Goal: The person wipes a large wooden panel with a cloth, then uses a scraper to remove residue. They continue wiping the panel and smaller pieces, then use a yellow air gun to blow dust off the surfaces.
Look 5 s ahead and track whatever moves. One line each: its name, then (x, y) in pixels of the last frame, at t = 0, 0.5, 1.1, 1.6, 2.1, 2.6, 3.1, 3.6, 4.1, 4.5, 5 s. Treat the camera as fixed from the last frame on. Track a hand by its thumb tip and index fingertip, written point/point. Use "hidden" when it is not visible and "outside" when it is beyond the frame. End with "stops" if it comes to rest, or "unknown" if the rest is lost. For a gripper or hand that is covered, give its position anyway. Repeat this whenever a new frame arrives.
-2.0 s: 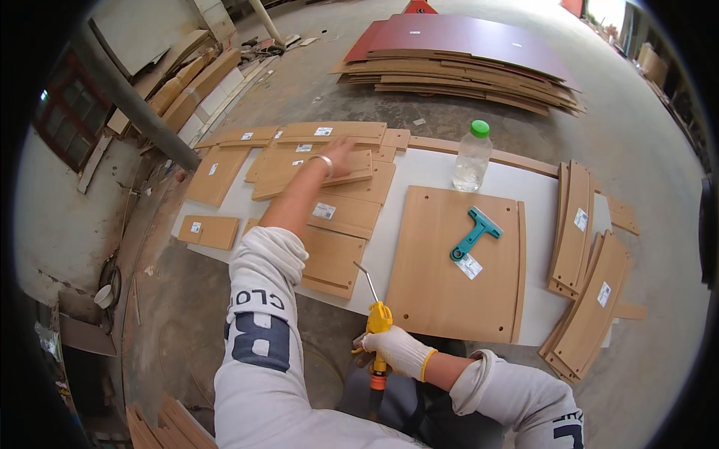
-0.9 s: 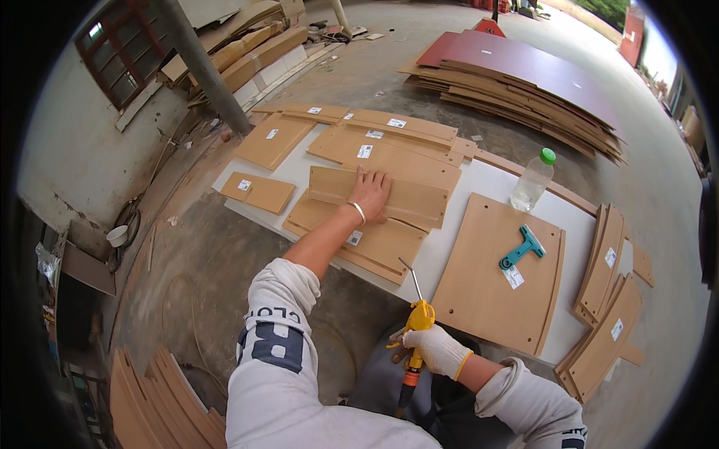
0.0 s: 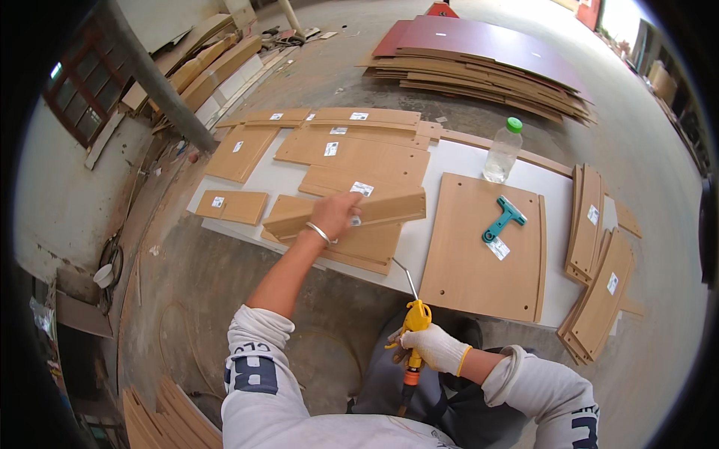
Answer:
yellow air gun: (417, 320) (414, 322) (425, 315) (432, 295) (435, 286) (441, 282) (402, 291) (403, 284) (384, 284) (385, 271) (388, 249)
narrow grooved wooden panels: (348, 214) (342, 181) (358, 163) (366, 124) (364, 130) (355, 187) (355, 192) (322, 213) (313, 222) (318, 226) (341, 226)
left hand: (358, 213)/(359, 199) (352, 164)/(348, 167) (373, 137)/(359, 147) (378, 102)/(372, 103) (373, 100)/(363, 109) (383, 169)/(365, 167) (339, 208)/(339, 193) (315, 206)/(307, 197) (304, 212)/(309, 208) (303, 218)/(306, 214) (336, 221)/(334, 219)
right hand: (400, 340)/(393, 337) (396, 343)/(390, 340) (407, 334)/(396, 334) (424, 312)/(413, 313) (424, 302)/(410, 307) (422, 293)/(414, 300) (390, 313)/(388, 314) (385, 306)/(384, 309) (374, 302)/(376, 306) (368, 291)/(370, 296) (372, 268)/(374, 270)

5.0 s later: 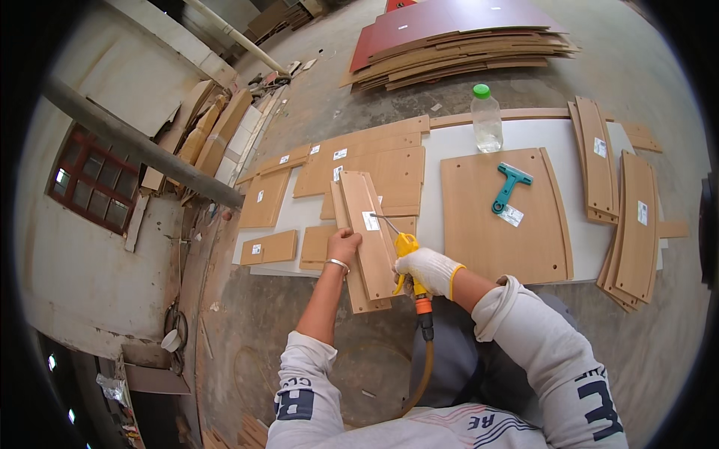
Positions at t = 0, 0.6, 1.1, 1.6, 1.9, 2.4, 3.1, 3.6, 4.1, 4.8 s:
yellow air gun: (407, 248) (384, 288) (393, 311) (393, 317) (390, 306) (398, 309) (476, 332) (565, 333) (565, 340) (556, 348)
narrow grooved wooden panels: (366, 239) (345, 249) (311, 193) (316, 215) (331, 210) (321, 191) (407, 173) (476, 189) (588, 159) (596, 155)
left hand: (359, 236)/(358, 234) (346, 239)/(333, 238) (308, 188)/(300, 200) (297, 208)/(299, 202) (323, 207)/(310, 212) (291, 201)/(322, 188) (371, 160)/(375, 152) (445, 187)/(444, 165) (572, 134)/(569, 124) (569, 169)/(562, 155)
right hand: (397, 269)/(400, 270) (379, 317)/(384, 317) (388, 332)/(390, 332) (388, 341)/(394, 345) (380, 328)/(381, 330) (394, 330)/(398, 330) (453, 339)/(450, 346) (543, 335)/(535, 333) (545, 341)/(536, 334) (539, 349)/(526, 344)

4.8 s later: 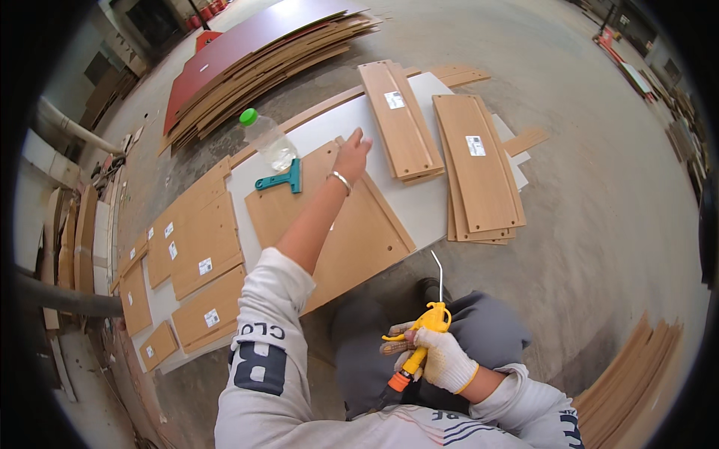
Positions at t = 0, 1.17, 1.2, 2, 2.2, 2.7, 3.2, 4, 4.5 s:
yellow air gun: (431, 323) (329, 390) (326, 389) (312, 347) (306, 342) (288, 324) (277, 385) (274, 386) (277, 377)
wider grooved wooden panels: (211, 310) (211, 310) (211, 310) (222, 322) (225, 324) (212, 338) (194, 352) (127, 363) (142, 358)
left hand: (369, 144)/(360, 133) (280, 332)/(258, 308) (281, 331)/(259, 308) (230, 331)/(229, 335) (232, 324)/(242, 327) (220, 337)/(225, 337) (197, 347)/(195, 345) (163, 375)/(154, 376) (174, 364)/(164, 366)
right hand: (410, 335)/(396, 334) (323, 406)/(317, 407) (321, 407)/(314, 408) (309, 371)/(297, 367) (296, 359)/(288, 361) (281, 336)/(281, 347) (281, 401)/(281, 407) (279, 408)/(282, 412) (279, 400)/(282, 402)

